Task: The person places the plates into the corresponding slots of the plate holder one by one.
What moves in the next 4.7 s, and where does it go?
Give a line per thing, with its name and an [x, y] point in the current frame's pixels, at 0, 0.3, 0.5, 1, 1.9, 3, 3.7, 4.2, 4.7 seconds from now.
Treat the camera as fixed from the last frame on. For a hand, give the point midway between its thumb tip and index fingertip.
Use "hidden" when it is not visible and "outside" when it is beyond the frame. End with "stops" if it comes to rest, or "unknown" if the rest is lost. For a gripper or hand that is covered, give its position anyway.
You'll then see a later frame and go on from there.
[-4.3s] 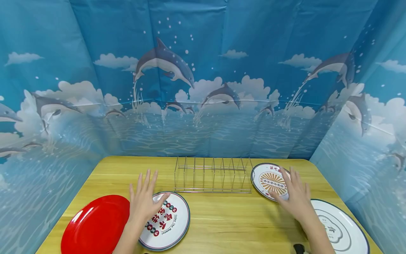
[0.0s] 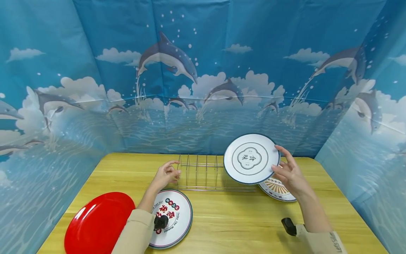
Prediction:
white plate with green flower emblem: [251, 159] [225, 154] [214, 154] [200, 154] [193, 163] stops
right hand: [280, 156] [249, 148] [235, 147] [212, 148] [197, 160] [304, 167] [303, 184] [299, 186] [303, 182]

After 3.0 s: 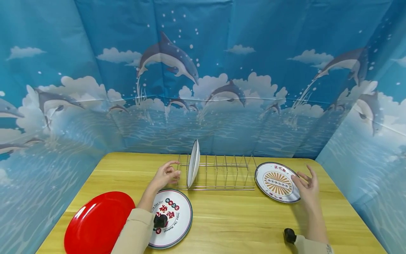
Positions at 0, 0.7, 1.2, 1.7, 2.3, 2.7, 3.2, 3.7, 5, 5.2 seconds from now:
white plate with orange sunburst: [279, 182] [280, 183] [280, 183] [281, 183] [291, 166] [274, 148] [229, 152] [210, 155] [203, 163] [203, 163]
right hand: [305, 170] [304, 186] [299, 187] [303, 184] [317, 171] [302, 153] [250, 151] [221, 155] [215, 170] [207, 186]

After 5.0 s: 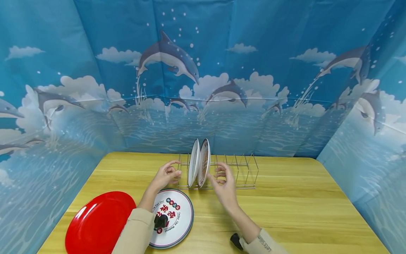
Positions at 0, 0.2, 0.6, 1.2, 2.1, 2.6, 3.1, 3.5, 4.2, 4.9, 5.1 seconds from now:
white plate with red characters: [169, 219] [169, 219] [169, 219] [170, 219] [183, 219] [202, 204] [235, 160] [239, 152] [220, 156] [214, 162] [214, 163]
right hand: [216, 170] [208, 186] [195, 206] [194, 210] [207, 207] [229, 196] [265, 164] [264, 157] [232, 157] [221, 164] [221, 166]

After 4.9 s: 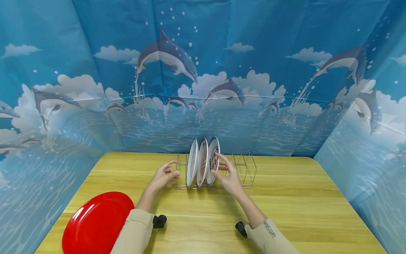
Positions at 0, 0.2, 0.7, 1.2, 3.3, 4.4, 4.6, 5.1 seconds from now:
red plate: [98, 224] [98, 224] [98, 224] [98, 224] [116, 206] [200, 136] [233, 125] [253, 139]
left hand: [186, 167] [185, 167] [185, 167] [138, 174] unknown
right hand: [219, 163] [219, 165] [223, 163] [212, 185] [146, 202] [230, 141] [260, 137] [275, 146]

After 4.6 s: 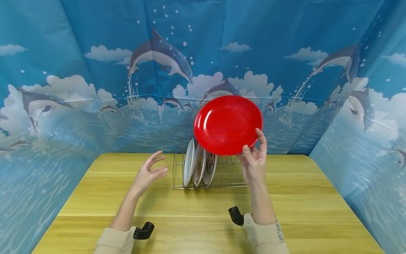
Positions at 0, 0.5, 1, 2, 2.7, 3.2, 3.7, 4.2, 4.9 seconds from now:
white plate with green flower emblem: [189, 162] [189, 162] [189, 162] [189, 162] [189, 162] [189, 162] [190, 166] [198, 181] [198, 182]
white plate with orange sunburst: [199, 166] [199, 166] [199, 166] [199, 166] [199, 166] [199, 166] [201, 164] [214, 174] [214, 175]
white plate with red characters: [209, 168] [209, 168] [209, 168] [209, 168] [209, 168] [209, 168] [212, 162] [222, 166] [220, 163]
red plate: [228, 125] [249, 139] [232, 149] [221, 155] [220, 160] [220, 160] [224, 159] [231, 158] [227, 152]
metal wire plate rack: [213, 172] [213, 172] [213, 172] [213, 172] [213, 172] [212, 173] [212, 175] [213, 183] [213, 185]
left hand: [170, 159] [181, 165] [182, 166] [182, 167] [181, 167] [182, 166] [185, 173] [197, 194] [183, 175]
right hand: [256, 137] [271, 146] [248, 151] [228, 159] [228, 163] [253, 164] [254, 162] [252, 156] [231, 167]

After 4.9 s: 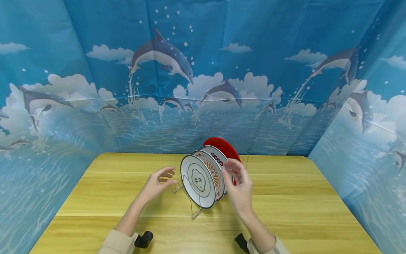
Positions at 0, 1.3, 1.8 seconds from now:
white plate with green flower emblem: [198, 181] [201, 188] [211, 192]
red plate: [227, 151] [224, 153] [215, 149]
left hand: [183, 174] [192, 191] [204, 202]
right hand: [230, 166] [206, 202] [222, 207]

